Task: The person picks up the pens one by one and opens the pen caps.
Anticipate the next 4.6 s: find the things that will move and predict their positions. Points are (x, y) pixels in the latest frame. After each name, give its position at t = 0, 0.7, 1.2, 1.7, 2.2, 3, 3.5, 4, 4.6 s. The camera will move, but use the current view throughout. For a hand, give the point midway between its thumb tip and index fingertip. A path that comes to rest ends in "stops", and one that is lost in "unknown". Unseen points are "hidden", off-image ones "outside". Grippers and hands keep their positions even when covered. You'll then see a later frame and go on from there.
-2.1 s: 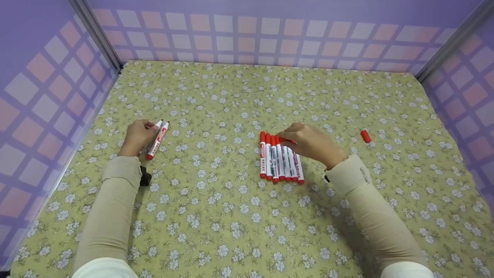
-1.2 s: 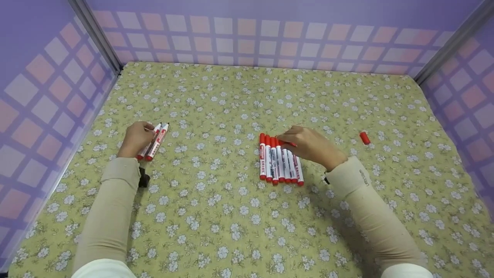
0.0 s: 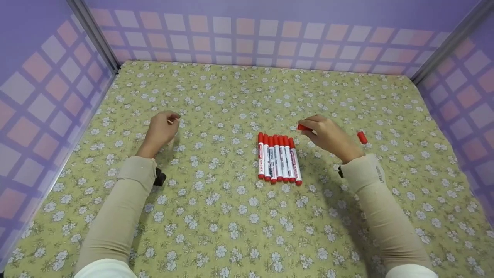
red marker cap: (304, 127) (323, 120) (338, 115) (352, 114) (364, 121) (368, 133) stops
left hand: (177, 116) (223, 132) (246, 145) (264, 160) (271, 171) (272, 174) (272, 174) (270, 170) (261, 157)
right hand: (297, 126) (316, 119) (332, 114) (346, 114) (359, 118) (365, 130) (364, 132) (365, 130) (369, 126)

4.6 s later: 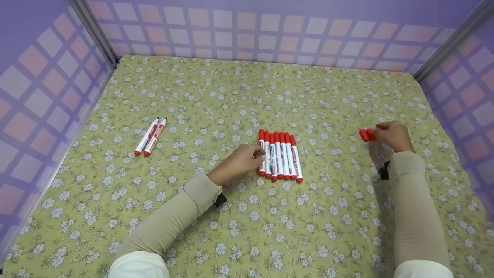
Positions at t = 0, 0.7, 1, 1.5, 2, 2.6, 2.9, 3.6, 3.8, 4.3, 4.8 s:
white marker with red end: (262, 157) (262, 157) (262, 157) (259, 156) (256, 153) (255, 153) (254, 153) (256, 142) (258, 135) (265, 136) (267, 140)
red marker cap: (261, 134) (261, 134) (261, 134) (260, 134) (261, 134) (262, 134) (262, 133) (270, 123) (274, 123) (282, 131) (286, 139)
left hand: (261, 154) (262, 143) (263, 143) (263, 145) (262, 148) (263, 144) (262, 142) (262, 130) (263, 127) (272, 133) (277, 139)
right hand: (371, 124) (370, 120) (368, 120) (366, 120) (363, 119) (360, 116) (358, 113) (331, 107) (320, 109) (291, 123) (278, 138)

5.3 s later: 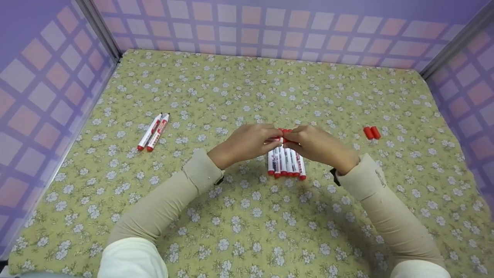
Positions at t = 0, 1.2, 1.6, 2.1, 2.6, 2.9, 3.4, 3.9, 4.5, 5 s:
white marker with red end: (276, 140) (278, 142) (277, 137) (248, 123) (220, 112) (201, 104) (178, 104) (159, 107) (148, 121) (146, 128)
red marker cap: (286, 141) (287, 142) (290, 138) (297, 133) (298, 132) (298, 133) (298, 133) (297, 136) stops
left hand: (279, 139) (280, 142) (276, 137) (252, 123) (221, 109) (201, 102) (178, 100) (159, 103) (149, 112) (149, 117)
right hand: (281, 142) (283, 143) (286, 139) (292, 134) (294, 132) (294, 132) (293, 133) (292, 135) stops

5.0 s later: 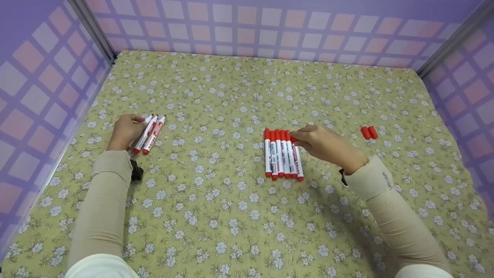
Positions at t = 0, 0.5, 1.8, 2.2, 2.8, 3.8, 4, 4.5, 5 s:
red marker cap: (294, 140) (295, 140) (342, 114) (355, 111) (372, 118) (380, 131) stops
left hand: (145, 119) (143, 119) (194, 110) (220, 118) (251, 134) (265, 139) stops
right hand: (289, 139) (289, 140) (335, 113) (349, 110) (367, 115) (377, 128) stops

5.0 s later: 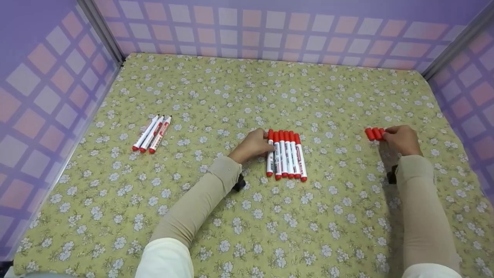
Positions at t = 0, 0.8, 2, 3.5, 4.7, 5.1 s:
white marker with red end: (270, 156) (267, 156) (249, 140) (267, 137) (270, 142) (271, 142)
red marker cap: (271, 134) (271, 134) (272, 127) (282, 138) (278, 143) (279, 143)
left hand: (269, 141) (268, 142) (262, 127) (274, 137) (274, 141) (275, 142)
right hand: (380, 129) (380, 128) (369, 116) (280, 138) (273, 142) (275, 143)

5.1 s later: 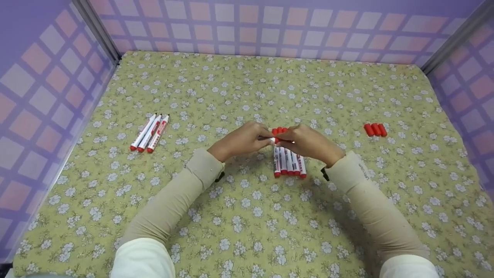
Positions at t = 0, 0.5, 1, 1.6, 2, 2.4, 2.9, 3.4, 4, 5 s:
white marker with red end: (269, 140) (267, 137) (248, 127) (229, 119) (213, 112) (192, 108) (171, 108) (154, 112) (142, 124) (141, 126)
left hand: (274, 139) (268, 136) (253, 126) (231, 117) (214, 110) (194, 105) (172, 104) (155, 107) (143, 114) (141, 117)

